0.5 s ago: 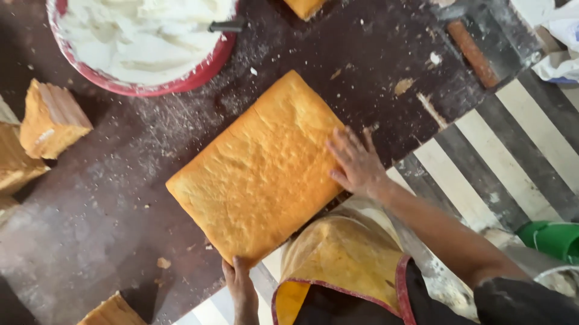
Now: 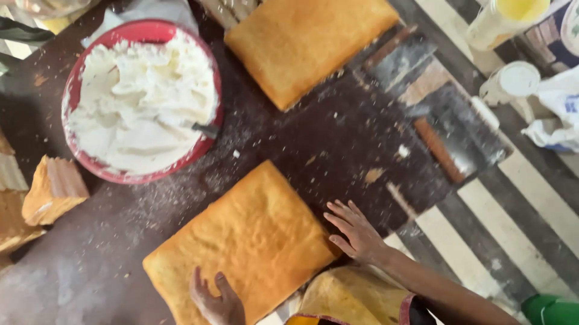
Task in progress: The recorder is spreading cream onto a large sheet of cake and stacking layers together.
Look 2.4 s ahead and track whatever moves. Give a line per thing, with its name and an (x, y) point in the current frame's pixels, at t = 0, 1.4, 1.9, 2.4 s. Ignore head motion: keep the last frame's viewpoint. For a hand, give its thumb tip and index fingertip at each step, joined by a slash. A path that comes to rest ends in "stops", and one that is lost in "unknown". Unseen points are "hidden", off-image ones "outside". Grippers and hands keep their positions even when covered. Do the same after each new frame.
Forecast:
large golden cake sheet: (309, 41) (322, 30) (349, 166) (235, 278)
left hand: (220, 274)/(197, 270) (286, 63)/(272, 56) (278, 208)/(264, 185) outside/(172, 314)
right hand: (330, 237)/(325, 213) (360, 4)/(357, 1) unknown

